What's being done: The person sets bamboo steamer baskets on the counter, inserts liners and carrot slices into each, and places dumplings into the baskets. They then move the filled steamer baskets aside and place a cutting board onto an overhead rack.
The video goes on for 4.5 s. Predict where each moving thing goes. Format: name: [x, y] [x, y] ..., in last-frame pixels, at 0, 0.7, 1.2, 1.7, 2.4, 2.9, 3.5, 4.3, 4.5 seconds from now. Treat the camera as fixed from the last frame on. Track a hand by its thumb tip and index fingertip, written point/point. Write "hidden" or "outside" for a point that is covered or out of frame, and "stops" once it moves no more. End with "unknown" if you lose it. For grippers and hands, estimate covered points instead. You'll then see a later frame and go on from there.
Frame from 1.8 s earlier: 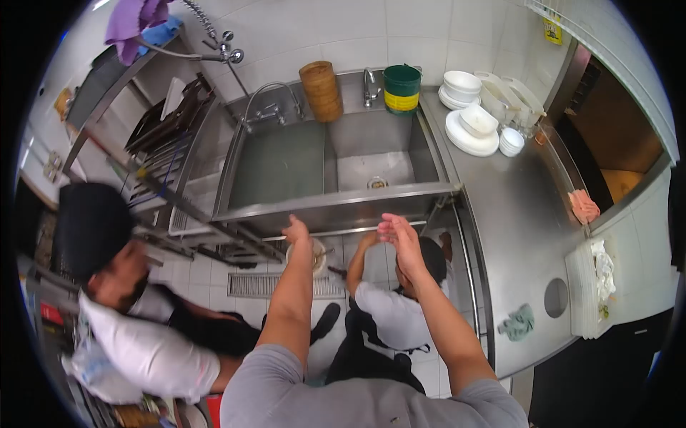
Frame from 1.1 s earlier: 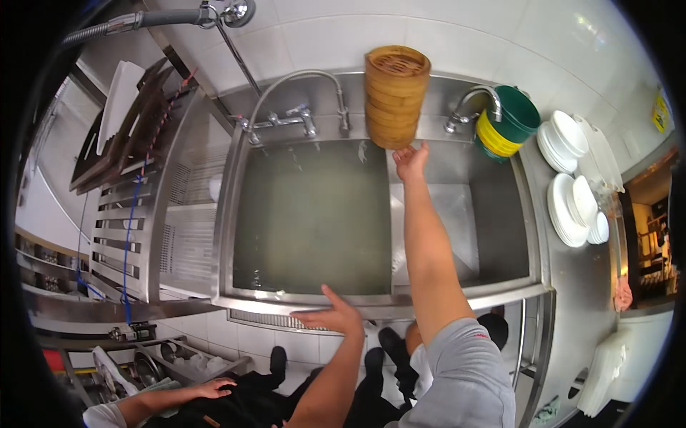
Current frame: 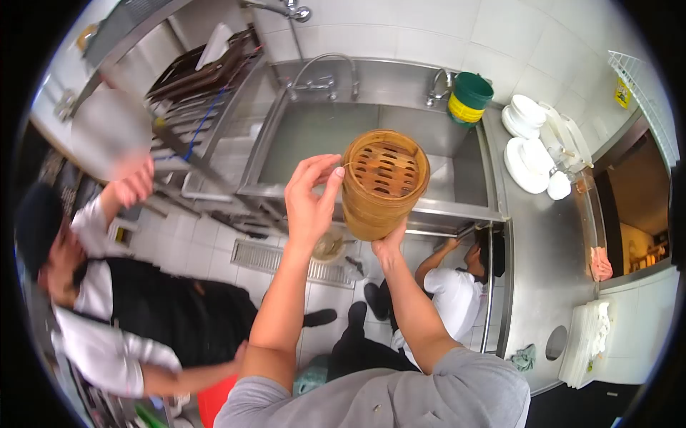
bamboo steamer basket: [386, 169] [344, 405] outside outside hidden outside hidden outside outside
left hand: [338, 169]/[338, 157] outside outside outside unknown
right hand: [404, 207]/[389, 195] [381, 383]/[363, 379] outside outside outside outside outside outside outside

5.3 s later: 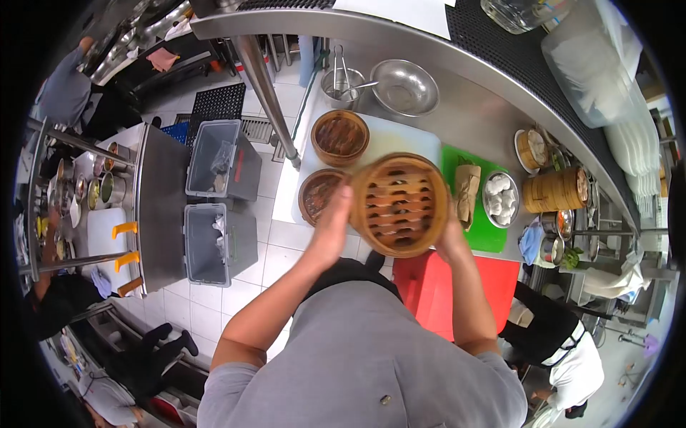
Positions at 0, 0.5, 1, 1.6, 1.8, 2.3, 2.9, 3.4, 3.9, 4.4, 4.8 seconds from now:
bamboo steamer basket: [399, 205] [418, 183] [408, 140] [360, 161] [360, 168] stops
round perforated steamer liner: hidden hidden hidden hidden hidden hidden hidden hidden [397, 239] [388, 206] [388, 206]
round perforated steamer liner: hidden hidden hidden hidden hidden hidden hidden hidden hidden [342, 244] [339, 226]
left hand: [339, 189]/[350, 182] [398, 166]/[380, 164] [389, 201]/[375, 154] [356, 187]/[344, 156] [368, 197]/[360, 173] [484, 232]/[494, 212] [424, 286]/[417, 274] [488, 260]/[480, 246] [402, 235]/[409, 217] [333, 241]/[344, 221] [339, 230]/[341, 200]
right hand: [454, 186]/[419, 184] [452, 170]/[433, 177] [435, 133]/[434, 144] [388, 167]/[397, 179] [463, 230]/[458, 219] [664, 218]/[664, 219] [650, 193]/[655, 196] [629, 234]/[639, 239] [410, 259]/[427, 224] [408, 211]/[417, 210] [377, 203]/[379, 202]

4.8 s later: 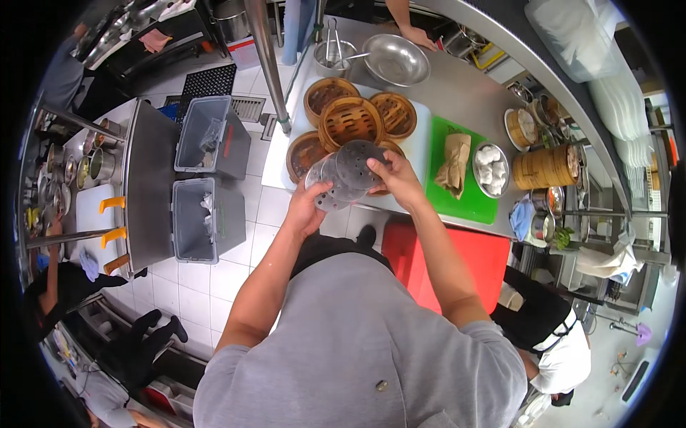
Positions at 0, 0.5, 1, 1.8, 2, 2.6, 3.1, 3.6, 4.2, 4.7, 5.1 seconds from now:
bamboo steamer basket: [352, 125] [352, 125] [352, 125] [352, 125] [352, 125] [352, 125] [352, 125] [352, 125] [323, 159] [345, 136] [349, 133]
round perforated steamer liner: [359, 164] [352, 114] [354, 139] [354, 139] [354, 139] [354, 139] [354, 139] [354, 139] [322, 159] [345, 136] [350, 133]
round perforated steamer liner: hidden hidden [390, 147] [390, 118] stops
round perforated steamer liner: [330, 184] [314, 180] [309, 184] [319, 166] stops
round perforated steamer liner: hidden hidden hidden hidden hidden hidden hidden [623, 236] [332, 95] stops
left hand: [331, 183]/[333, 157] [308, 188]/[300, 165] [304, 172]/[307, 170] [363, 194]/[353, 160] [368, 170]/[353, 148] [375, 212]/[369, 185] [364, 228]/[350, 214] [371, 174]/[353, 153] [305, 177]/[293, 155] [344, 142]/[334, 127] [362, 134]/[340, 121]
right hand: [368, 159]/[370, 161] [368, 126]/[369, 116] [407, 150]/[411, 148] [574, 201]/[580, 200] [647, 233]/[648, 231] [644, 188]/[645, 192] [646, 179]/[648, 185] [627, 245]/[625, 242] [346, 107]/[344, 99] [465, 156]/[467, 148] [557, 222]/[550, 225]

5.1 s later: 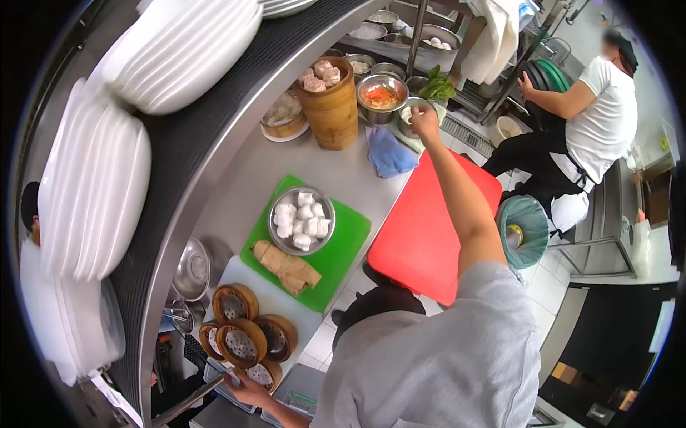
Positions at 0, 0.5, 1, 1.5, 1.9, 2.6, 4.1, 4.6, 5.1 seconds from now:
steel bowl of chopped red garnish: [382, 94] [369, 68] [354, 70] [354, 70] hidden hidden hidden hidden hidden
carrot slices: hidden hidden hidden hidden [378, 99] [233, 383] [218, 375] [227, 366] [225, 378]
left hand: [232, 370]/[223, 373] [245, 342]/[232, 340] [302, 307]/[290, 298] [319, 336]/[309, 330] [319, 344]/[310, 338] [242, 354]/[241, 345] [227, 343]/[221, 336] [244, 357]/[242, 352] [238, 362]/[230, 358]
right hand: [409, 105]/[412, 113] [385, 69]/[391, 72] [372, 101]/[375, 99] [367, 103]/[369, 101] [376, 93]/[380, 88] [242, 351]/[239, 348] [231, 347]/[234, 341] [239, 341]/[243, 333] [236, 348]/[239, 341]

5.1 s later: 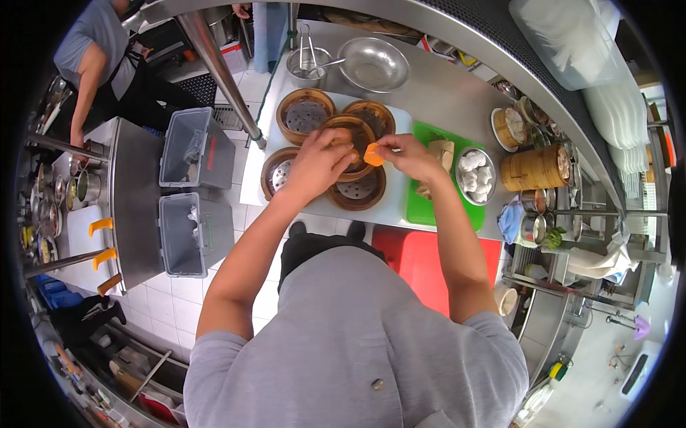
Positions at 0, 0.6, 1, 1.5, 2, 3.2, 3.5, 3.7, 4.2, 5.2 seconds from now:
bamboo steamer basket: [347, 148] [347, 148] [347, 148] [347, 148] [339, 136] [342, 142] stops
round perforated steamer liner: [346, 150] [346, 150] [346, 150] [346, 150] [339, 137] [342, 142] stops
carrot slices: [374, 154] [373, 191] [376, 187] [380, 182] [367, 175] hidden hidden [353, 130] stops
carrot slice: hidden [355, 200] [348, 191] stops
left hand: [350, 157]/[354, 146] [357, 201]/[353, 196] [349, 194]/[346, 189] [368, 210]/[354, 192] [340, 171]/[336, 157] [379, 208]/[367, 179] [375, 208]/[366, 181] [372, 214]/[377, 195] [449, 210]/[450, 197] [444, 226]/[443, 217]
right hand: [374, 152]/[376, 152] [375, 185]/[374, 184] [376, 178]/[376, 175] [387, 184]/[387, 172] [374, 173]/[375, 169] [371, 127]/[372, 119] [393, 133]/[395, 125] [499, 171]/[504, 166] [537, 193]/[537, 191] [541, 199]/[543, 196]

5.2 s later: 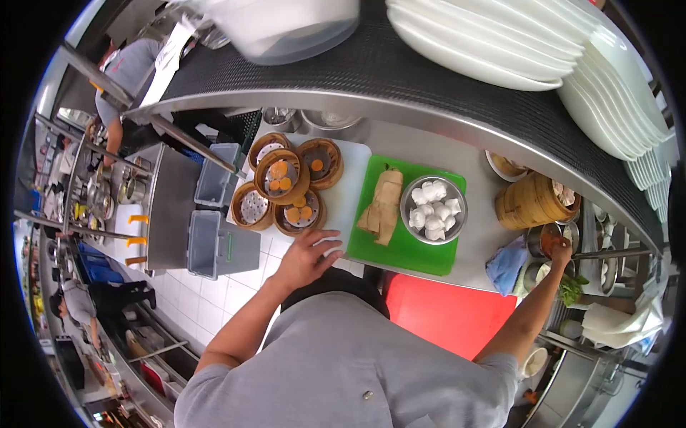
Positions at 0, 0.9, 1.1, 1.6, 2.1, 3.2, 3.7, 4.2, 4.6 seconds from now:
bamboo steamer basket: [282, 175] [248, 194] [236, 207] [228, 210] [239, 210] [288, 205] [278, 203] [258, 205] [232, 216]
round perforated steamer liner: [281, 177] [247, 195] [235, 209] [227, 211] [238, 211] [286, 204] [275, 202] [254, 204] [230, 217]
carrot slice: [278, 169] [247, 187] [234, 200] [225, 203] [235, 203] [285, 198] [274, 195] [255, 198] [229, 210]
carrot slices: [549, 244] [369, 175] [316, 160] [301, 144] [270, 162] stops
carrot slices: hidden hidden hidden hidden hidden hidden [559, 236] [553, 238] [320, 183]
left hand: [338, 256]/[339, 247] [246, 224]/[238, 215] [235, 237]/[228, 227] [230, 240]/[222, 230] [236, 241]/[232, 232] [283, 234]/[281, 223] [271, 229]/[270, 218] [253, 232]/[248, 222] [232, 246]/[223, 236]
right hand: [557, 239]/[561, 237] [302, 167]/[315, 162] [305, 155]/[310, 155] [298, 146]/[297, 142] [291, 155]/[292, 150] [541, 232]/[544, 235] [561, 238]/[561, 236] [565, 237]/[559, 231] [320, 177]/[324, 176]

